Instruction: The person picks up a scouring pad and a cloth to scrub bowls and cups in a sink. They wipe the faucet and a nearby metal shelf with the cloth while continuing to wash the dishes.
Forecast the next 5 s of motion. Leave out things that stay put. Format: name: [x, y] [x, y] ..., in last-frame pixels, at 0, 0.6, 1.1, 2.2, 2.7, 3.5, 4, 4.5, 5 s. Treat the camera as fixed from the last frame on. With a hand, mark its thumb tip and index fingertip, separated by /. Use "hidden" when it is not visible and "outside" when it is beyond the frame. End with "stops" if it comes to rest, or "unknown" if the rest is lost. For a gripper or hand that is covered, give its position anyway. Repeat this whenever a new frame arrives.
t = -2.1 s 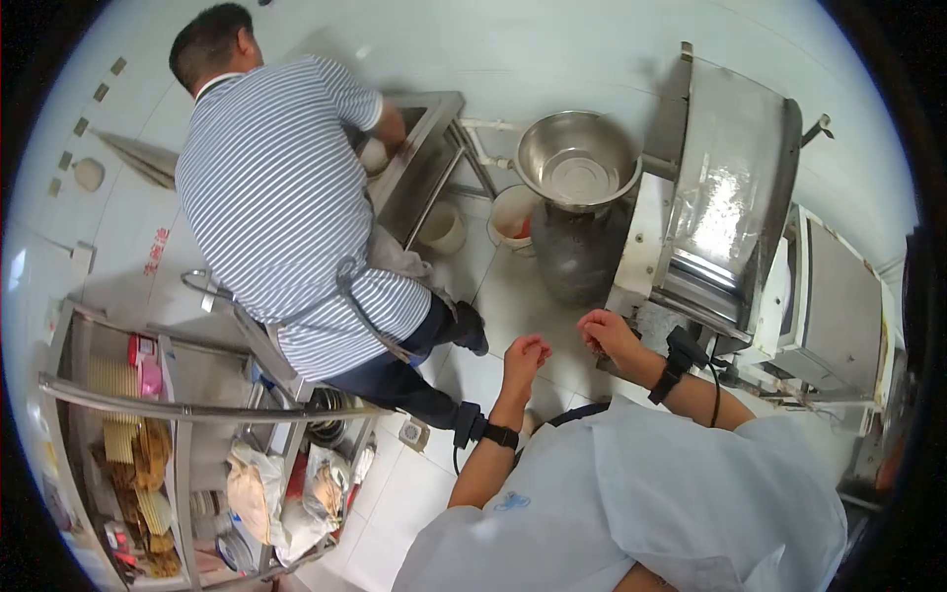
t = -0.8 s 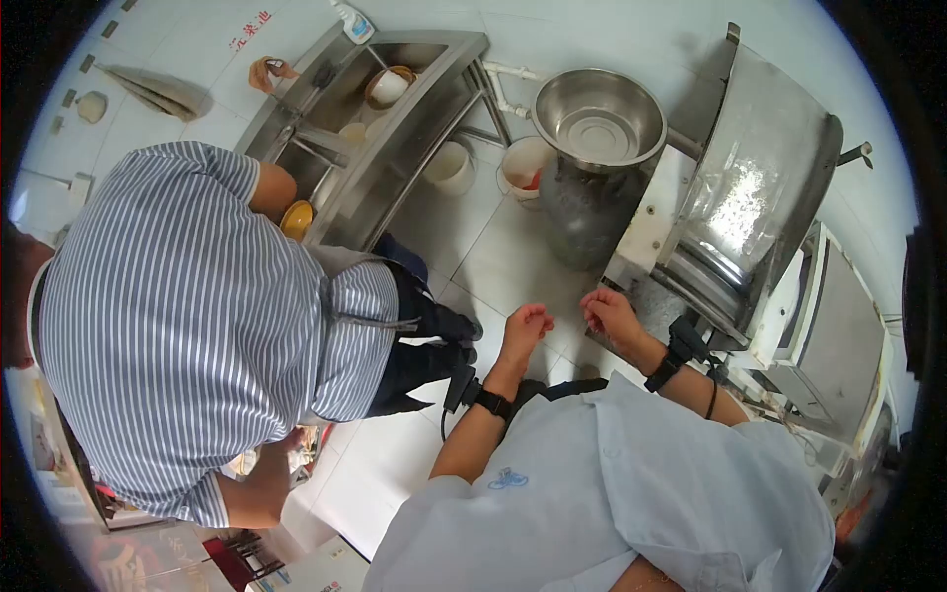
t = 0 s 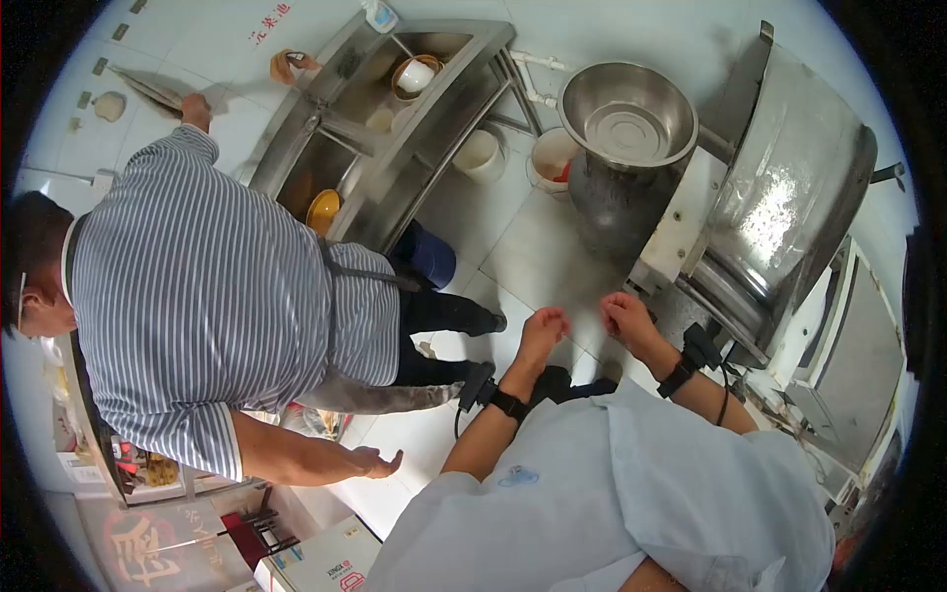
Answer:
white bowl: hidden [389, 114] [389, 114] [389, 114] [389, 114] [389, 114] [407, 125] [348, 77] [356, 78]
green dishcloth: hidden hidden hidden hidden hidden hidden [433, 130] [373, 88] [386, 94]
right hand: [605, 307]/[601, 307] [594, 306]/[592, 306] [586, 289]/[583, 291] [401, 92]/[400, 95] [441, 127]/[440, 129] [406, 117]/[400, 118] [427, 125]/[423, 127] [368, 86]/[365, 87] [384, 88]/[389, 93]

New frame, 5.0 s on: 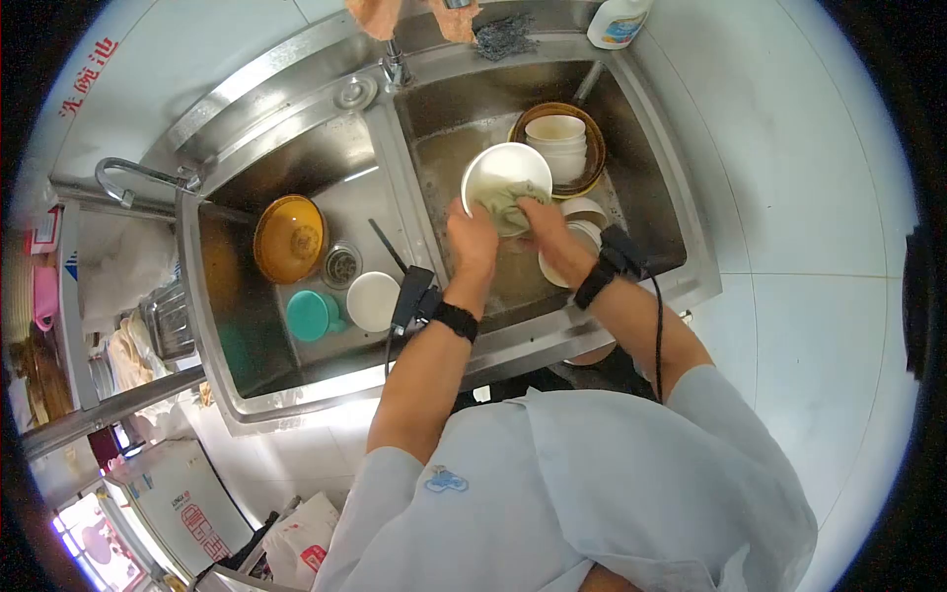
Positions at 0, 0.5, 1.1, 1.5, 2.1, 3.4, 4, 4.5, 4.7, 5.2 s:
white bowl: [506, 186] [508, 188] [491, 181] [493, 186] [299, 300] hidden [295, 315] stops
green dishcloth: [511, 203] [523, 182] [513, 243] [524, 268] [539, 306] [532, 306] [524, 299] [524, 298] [526, 299] [532, 306]
round metal drain stopper: [355, 92] [355, 92] [355, 92] [355, 92] [355, 92] [359, 92] [365, 237] [346, 259] stops
left hand: [478, 205]/[476, 195] [477, 192]/[471, 169] [457, 189]/[451, 176] [494, 213]/[493, 202] [284, 311]/[288, 309] [357, 95]/[356, 79] [368, 237]/[367, 230] [346, 259]/[346, 254] [349, 262]/[349, 254] [354, 246]/[352, 233]
right hand: [519, 195]/[516, 199] [529, 172]/[526, 157] [514, 224]/[511, 211] [539, 175]/[516, 176] [539, 313]/[532, 290] [536, 318]/[540, 299] [538, 315]/[538, 293] [539, 312]/[539, 291] [540, 314]/[541, 295] [536, 317]/[539, 299]

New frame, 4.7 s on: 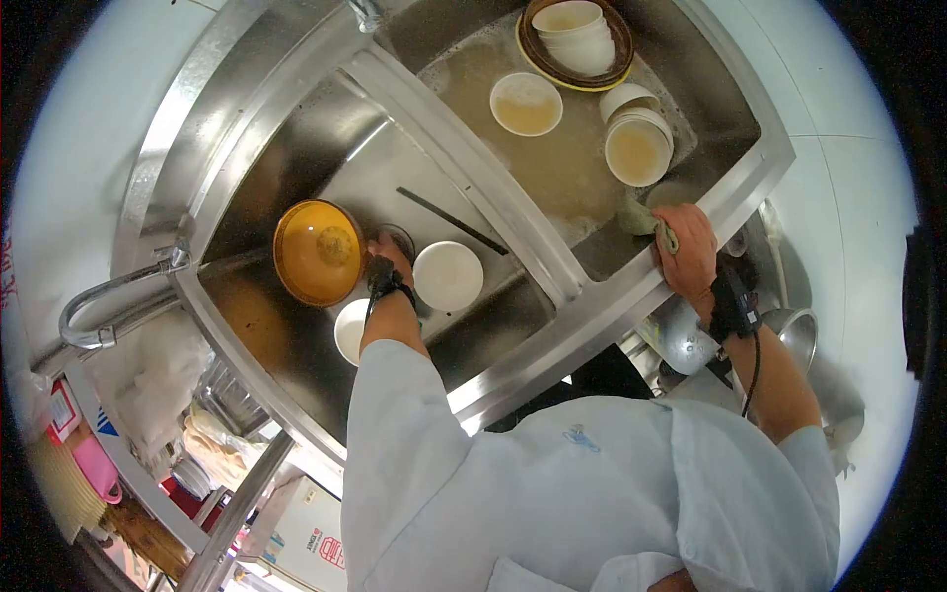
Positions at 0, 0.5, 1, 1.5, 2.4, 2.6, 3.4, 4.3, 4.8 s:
white bowl: [525, 104] [525, 104] [525, 107] [544, 162] [574, 105] [578, 96] [564, 66] [583, 116] [389, 177]
green dishcloth: [644, 222] [654, 229] [517, 101] [542, 153] [577, 99] [580, 106] [576, 89] [614, 141] [636, 176]
left hand: [392, 246]/[388, 237] [395, 226]/[385, 213] [471, 271]/[470, 256] [474, 303]/[477, 290] [566, 130]/[558, 119] [573, 125]/[566, 108] [589, 91]/[564, 73] [627, 158]/[636, 164] [425, 227]/[410, 203]
right hand: [664, 235]/[659, 212] [662, 240]/[660, 218] [527, 93]/[514, 73] [539, 133]/[530, 127] [604, 89]/[596, 74] [607, 110]/[595, 104] [588, 89]/[575, 71] [660, 50]/[615, 64] [650, 182]/[635, 167]

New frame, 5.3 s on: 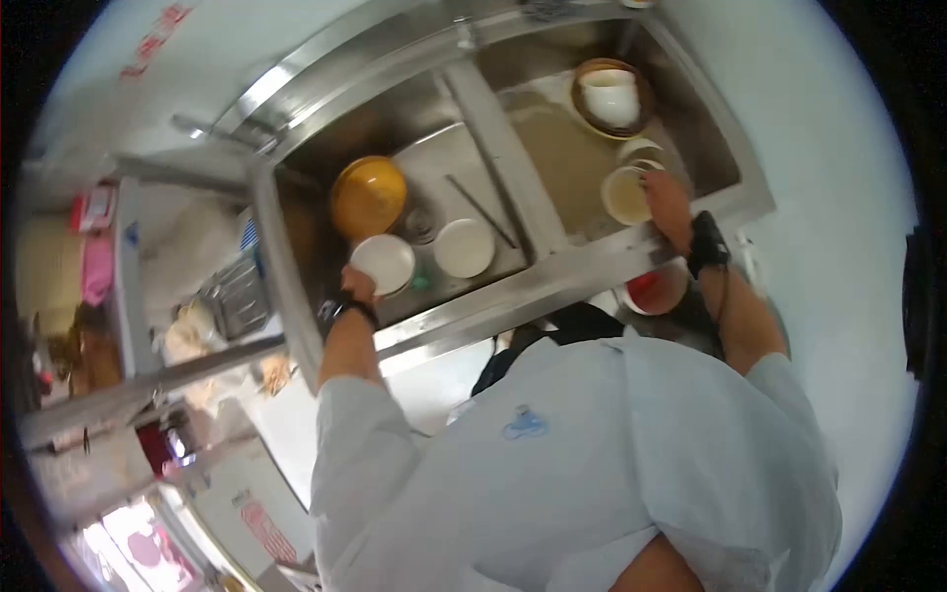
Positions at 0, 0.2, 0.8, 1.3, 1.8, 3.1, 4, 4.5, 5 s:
white bowl: [629, 195] [628, 195] [628, 202] [611, 189] [587, 126] [608, 147] [616, 122] [606, 94] [624, 123]
green dishcloth: [637, 176] [646, 181] hidden hidden hidden [604, 150] [621, 122] [633, 173] [641, 96]
left hand: [375, 307]/[359, 290] [368, 277]/[357, 276] [375, 232]/[369, 223] [468, 190]/[469, 183] [587, 143]/[572, 125] [600, 161]/[595, 128] [591, 130]/[579, 117] [580, 110]/[570, 94] [616, 138]/[625, 141]
right hand: [652, 188]/[644, 176] [653, 185]/[650, 172] [608, 170]/[602, 167] [607, 170]/[609, 167] [602, 123]/[595, 126] [619, 139]/[610, 131] [623, 107]/[619, 93] [633, 167]/[631, 155] [641, 107]/[637, 85]

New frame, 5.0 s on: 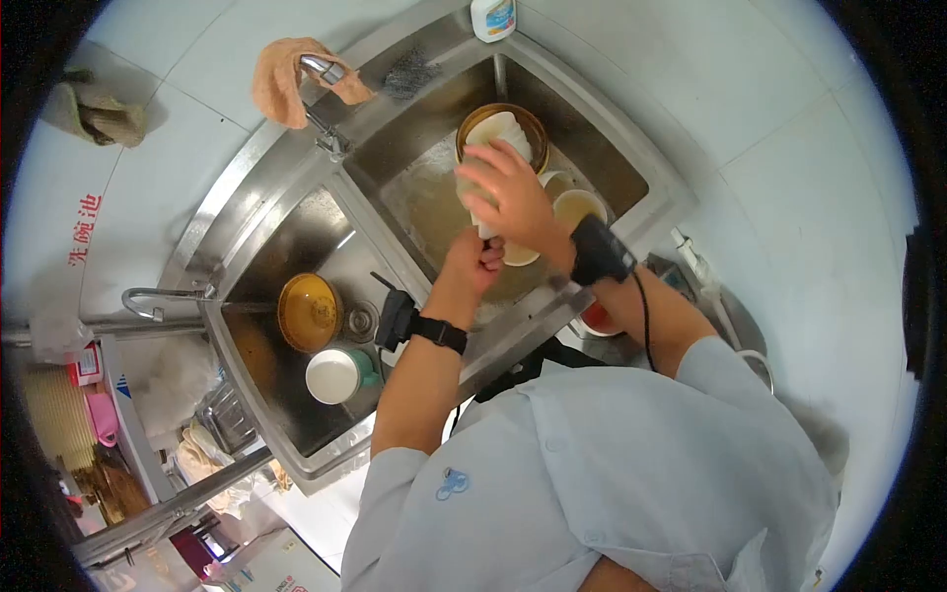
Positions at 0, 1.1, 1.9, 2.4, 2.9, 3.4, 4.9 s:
white bowl: [482, 200] [353, 255] [397, 343] [389, 345] stops
white bowl: [518, 249] [518, 249] [518, 249] [509, 237] [518, 253] [492, 236] [450, 183]
green dishcloth: [471, 181] [530, 207] [521, 217] hidden hidden hidden [505, 251]
left hand: [481, 217]/[490, 216] [330, 266]/[322, 268] [381, 351]/[374, 348] [378, 345]/[371, 340] [382, 254]/[380, 246] [482, 232]/[471, 223] [426, 208]/[410, 192]
right hand: [472, 194]/[464, 170] [532, 223]/[531, 209] [528, 226]/[528, 212] [498, 234]/[489, 227] [509, 221]/[499, 221] [476, 211]/[461, 214] [496, 238]/[497, 232]

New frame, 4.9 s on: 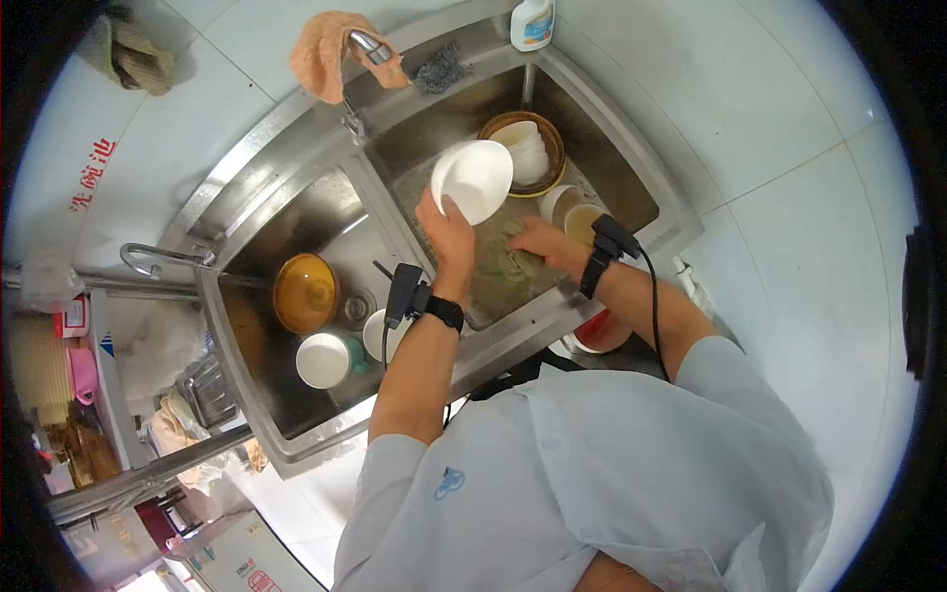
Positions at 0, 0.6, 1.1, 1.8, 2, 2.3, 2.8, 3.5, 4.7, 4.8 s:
white bowl: [473, 181] [502, 203] [479, 207] [368, 317] [382, 334] [392, 337] stops
white bowl: [586, 226] [586, 226] [586, 226] [586, 226] [586, 226] [586, 226] [588, 235] [494, 240] [482, 215] [482, 213]
green dishcloth: [513, 256] [508, 158] [522, 200] [564, 224] [590, 203] [605, 216] [585, 230] hidden [493, 206] [490, 201]
left hand: [447, 202]/[433, 184] [496, 226]/[502, 225] [492, 228]/[494, 233] [348, 335]/[345, 316] [359, 341]/[353, 328] [365, 339]/[362, 334] [361, 328]/[346, 324] [481, 239]/[469, 225] [480, 217]/[461, 203] [467, 226]/[454, 212]
right hand: [507, 241]/[507, 236] [498, 173]/[500, 147] [524, 203]/[507, 192] [572, 232]/[567, 219] [595, 207]/[592, 199] [597, 216]/[589, 208] [583, 224]/[577, 218] [478, 203]/[472, 205] [499, 179]/[470, 168] [497, 174]/[471, 158]

